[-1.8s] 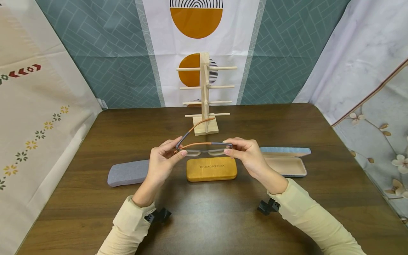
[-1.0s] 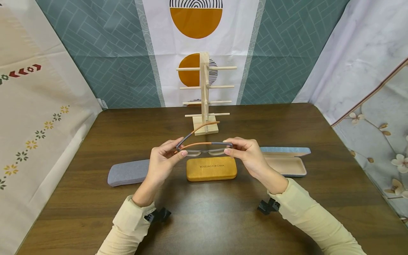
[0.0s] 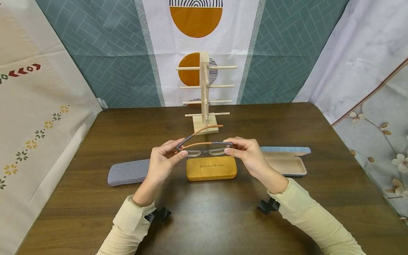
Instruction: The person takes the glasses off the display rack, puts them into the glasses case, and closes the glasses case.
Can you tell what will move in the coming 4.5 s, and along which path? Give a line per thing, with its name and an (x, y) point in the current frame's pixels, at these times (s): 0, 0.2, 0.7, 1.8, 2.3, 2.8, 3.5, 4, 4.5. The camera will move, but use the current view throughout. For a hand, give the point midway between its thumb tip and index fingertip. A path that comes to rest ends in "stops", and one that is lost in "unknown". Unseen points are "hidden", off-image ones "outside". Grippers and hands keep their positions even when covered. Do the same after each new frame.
glasses with orange and blue arms: (205, 149) (205, 149) (205, 150) (206, 150) (207, 150) (206, 149) (208, 149) (211, 151) (218, 153)
left hand: (184, 146) (184, 146) (184, 146) (185, 148) (186, 149) (187, 149) (188, 150) (192, 151) (196, 153)
right hand: (222, 146) (222, 146) (222, 146) (223, 146) (225, 146) (226, 144) (228, 143) (231, 146) (239, 147)

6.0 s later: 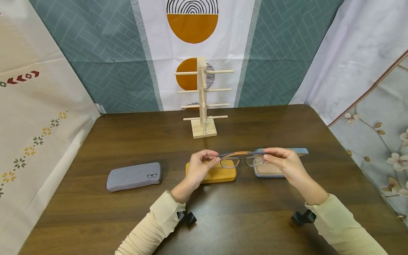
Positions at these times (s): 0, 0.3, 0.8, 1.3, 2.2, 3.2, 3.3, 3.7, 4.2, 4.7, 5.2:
glasses with orange and blue arms: (242, 158) (248, 158) (258, 159) (268, 159) (280, 159) (281, 163) (280, 164) stops
left hand: (218, 158) (224, 158) (233, 159) (243, 159) (254, 160) (259, 165) (259, 165) (260, 167) (259, 166) (258, 164) (257, 158)
right hand: (263, 154) (268, 154) (278, 154) (288, 154) (301, 155) (300, 161) (299, 162) (297, 164) (296, 165) (299, 164) (307, 159)

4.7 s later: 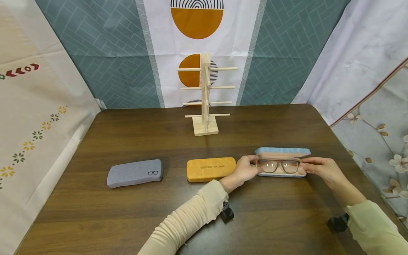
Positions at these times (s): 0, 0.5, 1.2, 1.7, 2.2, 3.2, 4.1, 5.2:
left hand: (260, 163) (259, 157) (256, 142) (261, 149) (261, 152) (262, 158) (262, 162) unknown
right hand: (300, 164) (309, 159) (309, 147) (305, 148) (304, 151) (303, 156) (300, 162) unknown

